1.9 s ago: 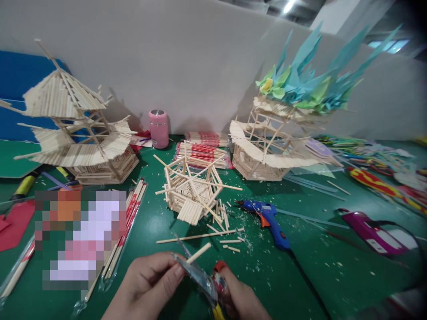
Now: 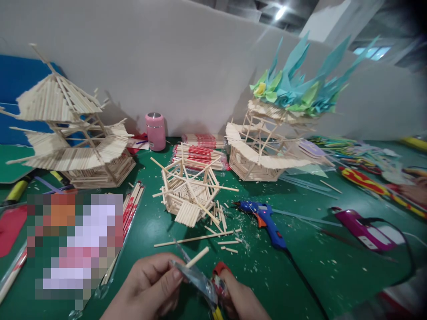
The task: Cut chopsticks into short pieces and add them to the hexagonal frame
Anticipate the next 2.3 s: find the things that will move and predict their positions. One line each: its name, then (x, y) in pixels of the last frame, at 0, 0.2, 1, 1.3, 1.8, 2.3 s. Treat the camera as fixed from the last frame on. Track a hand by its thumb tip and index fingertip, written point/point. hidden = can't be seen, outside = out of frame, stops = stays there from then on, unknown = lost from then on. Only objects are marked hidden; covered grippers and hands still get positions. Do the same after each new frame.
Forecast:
scissors with red and yellow handles: (211, 292) (210, 289) (217, 267) stops
wooden chopstick length: (184, 268) (185, 268) (190, 270) (191, 271) (188, 258) (149, 236)
right hand: (209, 291)/(208, 292) (208, 291)/(206, 288) (239, 287)/(227, 257) (205, 271)/(197, 257) (197, 259)/(190, 264) (195, 265)/(185, 279)

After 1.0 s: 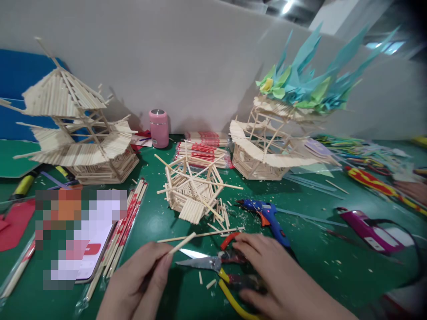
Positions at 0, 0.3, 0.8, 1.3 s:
wooden chopstick length: (194, 266) (195, 266) (191, 254) (153, 231)
right hand: (242, 283)/(230, 254) (209, 267)/(201, 253) (200, 255)/(193, 260) (199, 261)/(188, 274)

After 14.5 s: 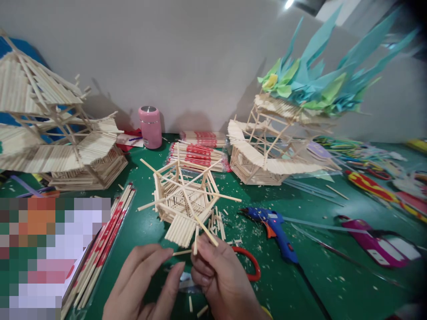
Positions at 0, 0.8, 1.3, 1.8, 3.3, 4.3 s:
right hand: (197, 239)/(202, 255) (195, 234)/(196, 241) (192, 234)/(193, 243) (195, 234)/(195, 244) (196, 238)/(195, 245) (229, 282)/(225, 277)

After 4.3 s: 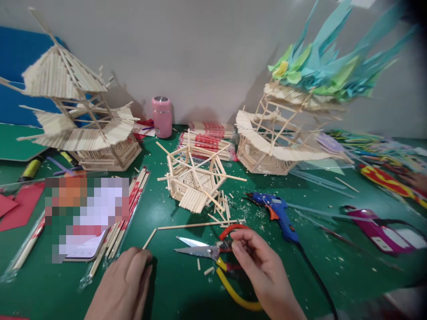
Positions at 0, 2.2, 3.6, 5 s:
wooden chopstick length: (149, 239) (206, 216) (206, 215) (208, 212)
right hand: (234, 242)/(230, 241) (204, 207)/(208, 224) (209, 203)/(208, 216) (211, 200)/(213, 214)

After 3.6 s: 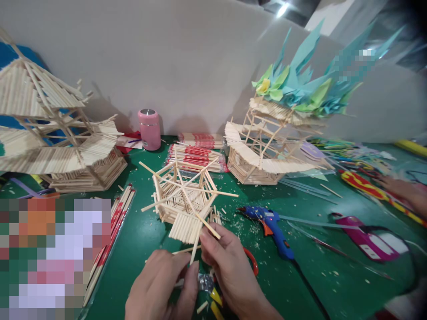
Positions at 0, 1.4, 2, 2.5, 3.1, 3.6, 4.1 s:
wooden chopstick length: (195, 245) (197, 243) (197, 245) (198, 245) (197, 245) (203, 253) (167, 291)
right hand: (199, 230)/(199, 243) (201, 227)/(203, 242) (201, 227)/(199, 240) (200, 227)/(200, 240) (201, 227)/(200, 239) (223, 246)/(220, 254) (254, 315)/(222, 269)

